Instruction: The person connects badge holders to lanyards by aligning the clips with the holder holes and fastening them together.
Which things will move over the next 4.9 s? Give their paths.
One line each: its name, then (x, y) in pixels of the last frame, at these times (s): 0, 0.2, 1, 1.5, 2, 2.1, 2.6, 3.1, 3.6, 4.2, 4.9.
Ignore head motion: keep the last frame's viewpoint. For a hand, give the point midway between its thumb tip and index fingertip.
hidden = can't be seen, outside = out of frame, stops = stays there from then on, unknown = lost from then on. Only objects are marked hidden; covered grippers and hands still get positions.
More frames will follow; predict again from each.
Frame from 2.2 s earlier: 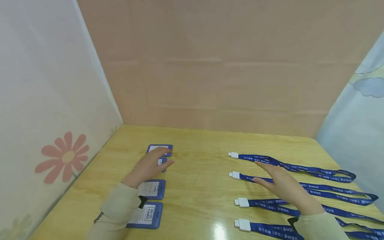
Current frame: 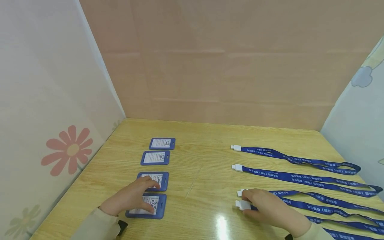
blue lanyard with white clip: (318, 225) (318, 224) (318, 222) (317, 222) (315, 222) (315, 222) (314, 221) (312, 220) (310, 220) (308, 220) (305, 219)
right hand: (246, 213) (245, 211) (243, 207) (242, 207) (241, 207) (241, 207) (239, 208) (237, 207) (235, 206) (231, 206) (228, 206)

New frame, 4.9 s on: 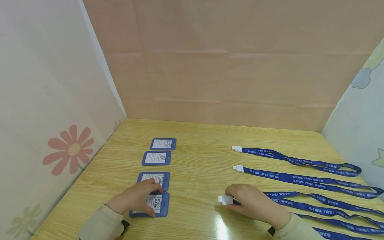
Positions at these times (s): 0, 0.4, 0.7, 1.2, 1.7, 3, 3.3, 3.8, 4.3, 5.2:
blue lanyard with white clip: (307, 219) (306, 219) (305, 219) (302, 219) (301, 219) (298, 217) (297, 218) (296, 218) (293, 217) (291, 217)
right hand: (230, 207) (228, 207) (226, 207) (224, 207) (223, 207) (219, 208) (217, 208) (217, 209) (214, 210) unknown

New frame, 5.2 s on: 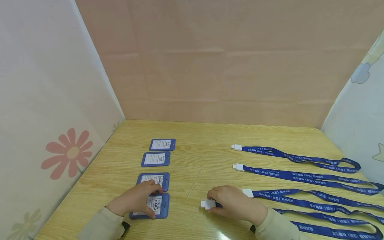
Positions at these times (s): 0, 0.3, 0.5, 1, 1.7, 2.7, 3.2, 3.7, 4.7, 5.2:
blue lanyard with white clip: (292, 215) (291, 214) (290, 214) (289, 214) (286, 214) (283, 213) (282, 214) (281, 213) (278, 213) (277, 212)

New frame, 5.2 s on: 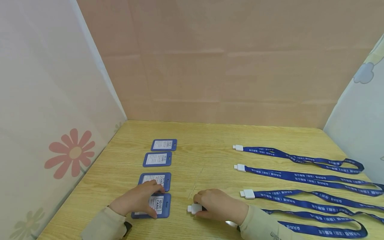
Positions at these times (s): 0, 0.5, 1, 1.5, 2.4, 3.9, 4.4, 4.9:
blue lanyard with white clip: (278, 213) (277, 212) (275, 212) (274, 212) (272, 212) (267, 212) (265, 211) (263, 211)
right hand: (199, 216) (197, 216) (196, 217) (195, 218) (192, 217) (182, 212) (179, 213) (178, 214)

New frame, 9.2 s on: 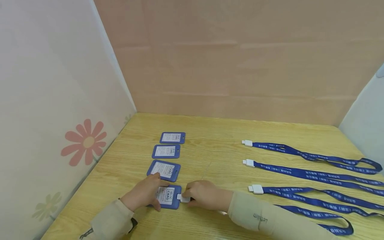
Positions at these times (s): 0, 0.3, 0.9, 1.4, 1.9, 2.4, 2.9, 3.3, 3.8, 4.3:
blue lanyard with white clip: (282, 207) (265, 213) stops
left hand: (167, 201) (166, 201) (166, 201) (176, 179) (173, 174) (173, 174) (172, 174) stops
right hand: (188, 206) (204, 195) (258, 183) (263, 186) (264, 188) (260, 191) (260, 194) (261, 188) (259, 183) (256, 183)

